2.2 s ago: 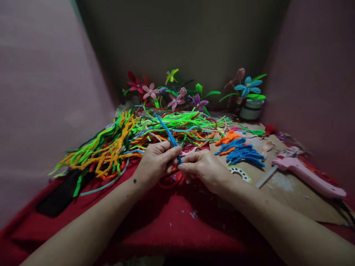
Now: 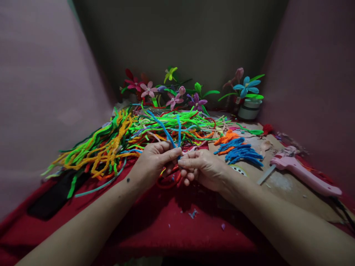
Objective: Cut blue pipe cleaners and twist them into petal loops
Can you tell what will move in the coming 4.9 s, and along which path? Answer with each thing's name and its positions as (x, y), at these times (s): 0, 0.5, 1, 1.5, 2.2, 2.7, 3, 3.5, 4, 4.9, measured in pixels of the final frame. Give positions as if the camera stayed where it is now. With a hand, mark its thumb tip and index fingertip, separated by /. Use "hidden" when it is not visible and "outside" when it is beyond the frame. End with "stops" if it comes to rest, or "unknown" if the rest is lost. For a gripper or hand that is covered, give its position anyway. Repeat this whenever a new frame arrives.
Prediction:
blue pipe cleaner piece: (175, 144) (171, 144) (173, 146) (175, 148) (178, 148) (178, 150) (175, 158) (171, 160) (179, 151) (170, 153)
left hand: (182, 150)/(174, 162) (179, 147)/(175, 148) (180, 148)/(177, 149) (181, 149)/(178, 150) (184, 156)/(182, 156) unknown
right hand: (178, 163)/(183, 167) (178, 164)/(182, 166) (179, 157)/(183, 165) (180, 159)/(180, 163) (183, 157)/(184, 161) (183, 163)/(186, 170) (184, 166)/(183, 175) (182, 159)/(181, 166) (182, 163)/(180, 170) (177, 161)/(174, 153)

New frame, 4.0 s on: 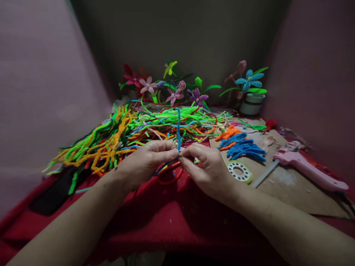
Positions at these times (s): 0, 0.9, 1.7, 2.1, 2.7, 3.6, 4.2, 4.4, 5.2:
blue pipe cleaner piece: (179, 146) (171, 148) (180, 157) (180, 156) (178, 157) (178, 156) (178, 149) (177, 149) (180, 150)
left hand: (179, 154)/(178, 159) (171, 146)/(164, 156) (180, 155)/(178, 159) (180, 153)/(179, 155) (180, 151)/(177, 153) (180, 145)/(174, 155) (182, 145)/(177, 155) (180, 143)/(175, 153) (186, 149)/(180, 155)
right hand: (182, 158)/(180, 166) (178, 156)/(174, 148) (183, 155)/(181, 162) (179, 158)/(184, 165) (175, 162)/(180, 172) (176, 159)/(178, 173) (177, 157)/(181, 168) (176, 158)/(178, 169) (176, 157)/(185, 163)

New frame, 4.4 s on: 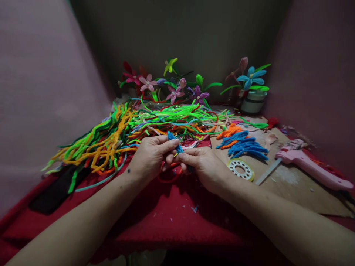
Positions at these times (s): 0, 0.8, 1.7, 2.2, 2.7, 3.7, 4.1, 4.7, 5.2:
blue pipe cleaner piece: (177, 147) (180, 148) (187, 140) (190, 139) (188, 142) (180, 152) (180, 152) (184, 154) (185, 141)
left hand: (181, 141)/(176, 152) (187, 147)/(181, 154) (182, 145)/(183, 139) (180, 148)/(186, 143) (182, 155)/(189, 155) (178, 160)/(174, 162) (178, 160)/(174, 165) (182, 159)/(181, 161) (179, 149)/(175, 138)
right hand: (176, 156)/(178, 168) (177, 156)/(186, 161) (186, 145)/(184, 148) (190, 146)/(191, 147) (188, 152)/(193, 154) (184, 159)/(181, 162) (185, 159)/(180, 161) (185, 161)/(184, 161) (188, 153)/(187, 152)

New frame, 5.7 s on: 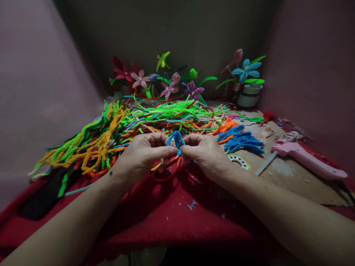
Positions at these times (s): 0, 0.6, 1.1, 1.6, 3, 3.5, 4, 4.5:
blue pipe cleaner piece: (177, 140) (179, 142) (179, 140) (182, 139) (187, 141) stops
left hand: (178, 150)/(173, 150) (176, 150)/(171, 154) (179, 154)/(180, 156) (178, 154)/(180, 150) (182, 158)/(181, 162) (181, 156)/(177, 164) (179, 160)/(180, 157) (182, 152)/(183, 154)
right hand: (181, 151)/(180, 150) (177, 157)/(174, 155) (176, 148)/(177, 149) (179, 144)/(182, 145) (181, 143)/(185, 145) (180, 146)/(187, 146) (181, 143)/(185, 144) (181, 143)/(187, 145)

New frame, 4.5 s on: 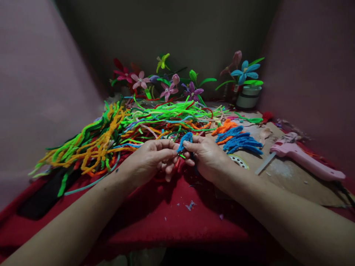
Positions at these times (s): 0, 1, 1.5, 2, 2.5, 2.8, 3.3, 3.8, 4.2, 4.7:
blue pipe cleaner piece: (185, 140) (175, 131) (174, 131) (173, 133) (174, 136) (174, 139) (176, 138) (178, 137) (183, 144) (179, 147)
left hand: (181, 152)/(182, 155) (171, 139)/(168, 147) (173, 146)/(171, 149) (174, 147)/(174, 146) (173, 152)/(175, 149) (173, 153)/(177, 149) (175, 150)/(181, 148) (176, 148)/(178, 150) (179, 153)/(175, 159) (169, 158)/(170, 161)
right hand: (180, 144)/(186, 146) (175, 145)/(179, 153) (182, 135)/(184, 138) (180, 142)/(180, 143) (182, 145)/(179, 149) (180, 149)/(177, 154) (178, 148)/(178, 156) (172, 147)/(175, 143) (175, 144)/(181, 152) (173, 146)/(177, 152)

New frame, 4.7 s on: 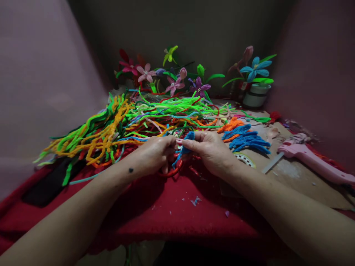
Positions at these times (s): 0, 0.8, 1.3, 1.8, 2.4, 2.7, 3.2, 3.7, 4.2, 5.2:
blue pipe cleaner piece: (186, 142) (187, 141) (188, 142) (187, 136) (184, 141) (182, 136) (179, 138) (177, 141) (179, 142) (182, 139)
left hand: (175, 153)/(175, 155) (176, 140)/(176, 142) (184, 151)/(177, 157) (183, 140)/(180, 145) (183, 142)/(179, 149) (182, 138)/(179, 143) (184, 148)/(183, 148) (181, 151)/(183, 145) (181, 151)/(182, 149) (183, 143)/(184, 141)
right hand: (181, 141)/(184, 146) (183, 139)/(185, 145) (187, 132)/(191, 143) (184, 139)/(186, 144) (178, 148)/(186, 154) (179, 145)/(184, 154) (185, 147)/(185, 154) (187, 148)/(184, 153) (181, 149)/(187, 155) (182, 146)/(185, 153)

